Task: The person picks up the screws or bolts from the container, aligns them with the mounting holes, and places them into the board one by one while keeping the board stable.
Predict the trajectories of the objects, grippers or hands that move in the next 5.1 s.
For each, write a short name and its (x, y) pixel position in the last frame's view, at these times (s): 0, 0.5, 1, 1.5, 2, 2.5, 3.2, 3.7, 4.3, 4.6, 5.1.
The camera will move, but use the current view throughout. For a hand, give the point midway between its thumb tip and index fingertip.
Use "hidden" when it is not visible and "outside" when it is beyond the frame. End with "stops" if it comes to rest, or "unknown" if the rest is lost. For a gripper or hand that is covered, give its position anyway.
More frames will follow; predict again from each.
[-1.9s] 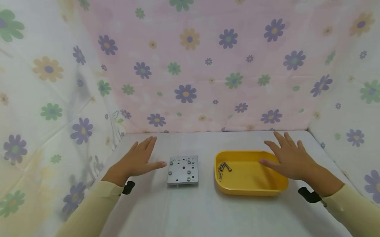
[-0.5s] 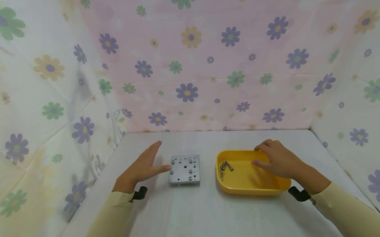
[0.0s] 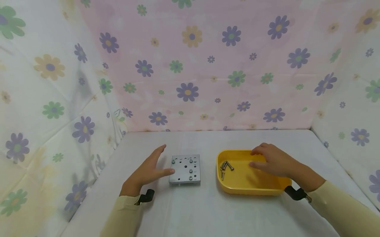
left hand: (166, 157) (170, 165) (173, 169) stops
right hand: (245, 160) (244, 164) (241, 163) (238, 163) (236, 162) (232, 164) (230, 167) stops

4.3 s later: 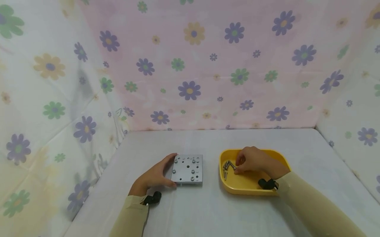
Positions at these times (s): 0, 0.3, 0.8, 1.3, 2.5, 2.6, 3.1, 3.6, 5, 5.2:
silver bolt: (233, 166) (233, 166) (233, 164) (234, 163) (232, 161) (231, 161) (230, 160) (231, 159) (222, 146) (220, 144)
right hand: (231, 169) (231, 168) (232, 167) (233, 165) (227, 159) (227, 159) (226, 160) (226, 158) (219, 144) (216, 143)

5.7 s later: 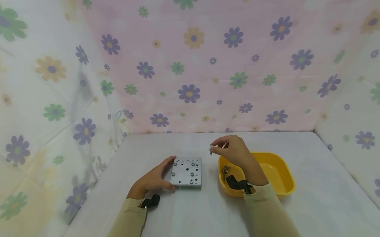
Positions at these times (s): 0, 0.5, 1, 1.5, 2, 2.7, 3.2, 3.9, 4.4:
silver bolt: (211, 149) (204, 155) (198, 161) (197, 164) (197, 166) stops
right hand: (207, 149) (199, 154) (193, 160) (192, 161) (192, 163) stops

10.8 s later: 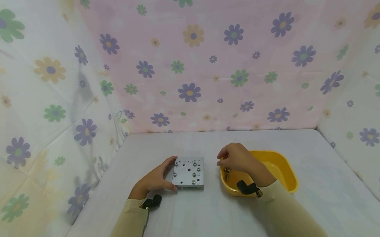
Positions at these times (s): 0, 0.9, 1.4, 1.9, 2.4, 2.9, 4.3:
right hand: (214, 162) (225, 164) (227, 168) (226, 172) (226, 173) (228, 173) (230, 171)

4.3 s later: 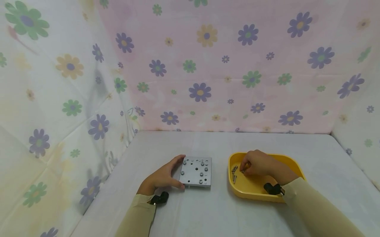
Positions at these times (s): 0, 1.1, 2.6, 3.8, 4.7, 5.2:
silver bolt: (244, 170) (243, 165) (233, 163) (217, 170) (209, 175) (207, 178)
right hand: (238, 173) (238, 164) (228, 161) (213, 169) (204, 174) (202, 175)

